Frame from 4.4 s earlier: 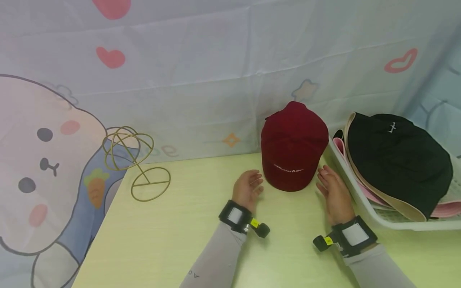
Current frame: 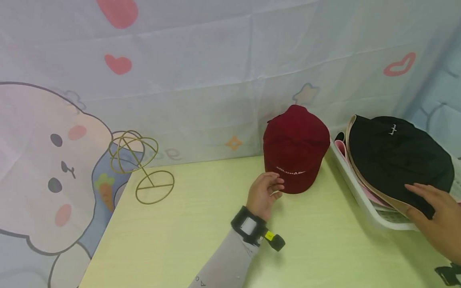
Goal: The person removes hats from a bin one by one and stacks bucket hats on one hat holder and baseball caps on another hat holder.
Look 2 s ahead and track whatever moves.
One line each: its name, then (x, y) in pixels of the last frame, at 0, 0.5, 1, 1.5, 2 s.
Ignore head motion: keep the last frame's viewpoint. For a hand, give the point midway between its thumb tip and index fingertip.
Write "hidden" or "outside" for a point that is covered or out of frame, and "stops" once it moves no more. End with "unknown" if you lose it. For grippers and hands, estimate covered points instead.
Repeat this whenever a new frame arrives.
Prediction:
right hand: (402, 189) (402, 188) (405, 185) (416, 185) unknown

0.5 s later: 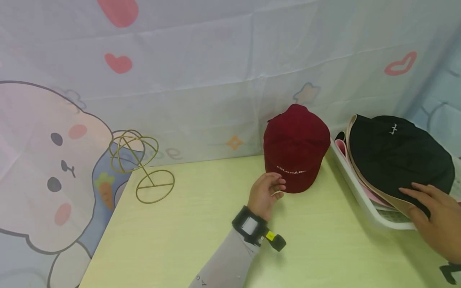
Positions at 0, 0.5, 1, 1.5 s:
right hand: (403, 188) (406, 185) (417, 185) unknown

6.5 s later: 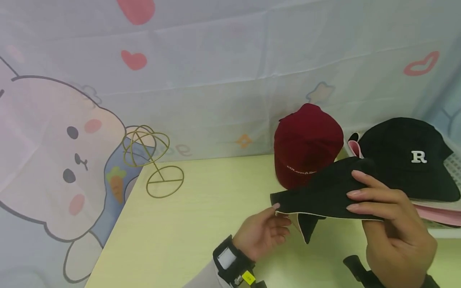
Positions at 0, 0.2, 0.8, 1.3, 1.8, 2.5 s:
black bucket hat with beige lining: (333, 192) (321, 190) (290, 191) (264, 193) (256, 195) (250, 198)
left hand: (283, 205) (273, 196) (246, 178) (225, 167) stops
right hand: (358, 201) (355, 202) (339, 209) (315, 215) (294, 224) (277, 228)

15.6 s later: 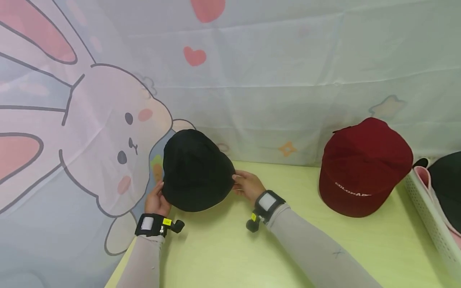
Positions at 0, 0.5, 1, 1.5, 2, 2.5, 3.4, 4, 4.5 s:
left hand: (175, 178) (174, 185) (188, 190) (201, 192) (228, 198) (239, 199) (258, 203) (270, 204) (282, 205)
right hand: (238, 172) (246, 176) (254, 183) (261, 187) (264, 190) (274, 195) (293, 204) (307, 210) (321, 214)

